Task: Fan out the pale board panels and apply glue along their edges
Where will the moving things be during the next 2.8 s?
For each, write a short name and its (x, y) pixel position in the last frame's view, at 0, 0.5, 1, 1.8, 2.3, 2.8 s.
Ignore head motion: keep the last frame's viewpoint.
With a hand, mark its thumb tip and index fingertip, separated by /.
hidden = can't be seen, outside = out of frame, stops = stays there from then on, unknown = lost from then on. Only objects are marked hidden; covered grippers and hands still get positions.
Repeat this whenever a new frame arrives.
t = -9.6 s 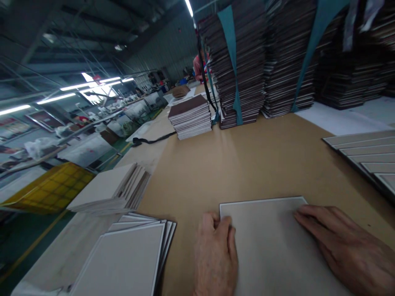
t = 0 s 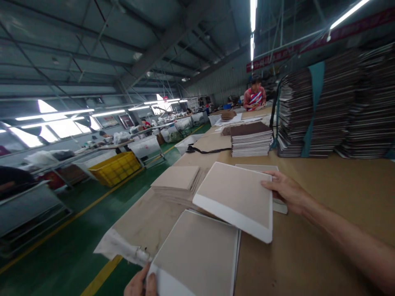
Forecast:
pale board panel: (236, 199) (252, 194) (254, 192) stops
pale board panel: hidden hidden (200, 264) (234, 225) (249, 208) (246, 206)
right hand: (258, 178)/(258, 176) (266, 178)/(267, 178) (241, 227)/(244, 226) unknown

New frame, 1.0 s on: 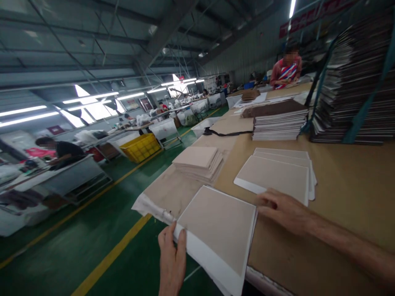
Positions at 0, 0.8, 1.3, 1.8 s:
pale board panel: (216, 230) (250, 204) (267, 191) (266, 188)

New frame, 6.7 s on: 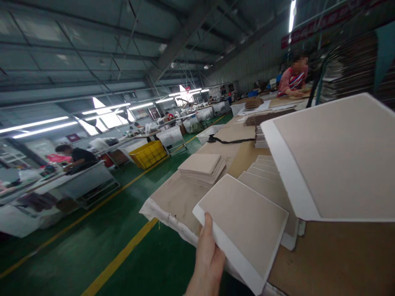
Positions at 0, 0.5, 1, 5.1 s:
pale board panel: (242, 226) (257, 224) hidden hidden
left hand: (210, 214)/(215, 211) (233, 213)/(234, 209) (213, 222)/(217, 238) unknown

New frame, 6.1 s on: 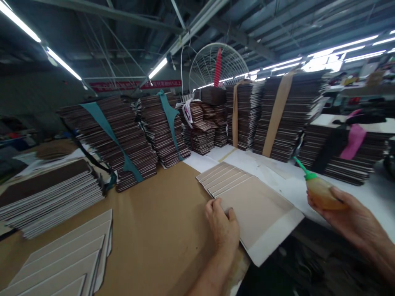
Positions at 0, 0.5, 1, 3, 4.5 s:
glue bottle with green nozzle: (323, 193) (309, 204) (309, 203) (272, 194) (261, 196)
pale board panel: (259, 214) (263, 215) (265, 215) (253, 225) (253, 225)
left hand: (227, 211)/(221, 200) (242, 241)/(235, 224) (249, 245)/(241, 230) (264, 231)/(256, 221) (262, 229)/(256, 221)
right hand: (325, 185)/(316, 183) (310, 198)/(305, 197) (311, 198)/(304, 195) (269, 192)/(269, 184) (256, 195)/(261, 188)

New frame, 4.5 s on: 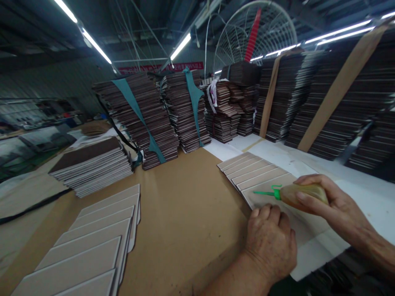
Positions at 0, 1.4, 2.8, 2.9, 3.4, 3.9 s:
glue bottle with green nozzle: (301, 196) (293, 203) (297, 202) (296, 202) (305, 200) (319, 197)
right hand: (297, 193)/(301, 186) (285, 207)/(283, 185) (288, 207)/(283, 197) (287, 208)/(282, 198) (298, 204)/(293, 194) (307, 200)/(305, 192)

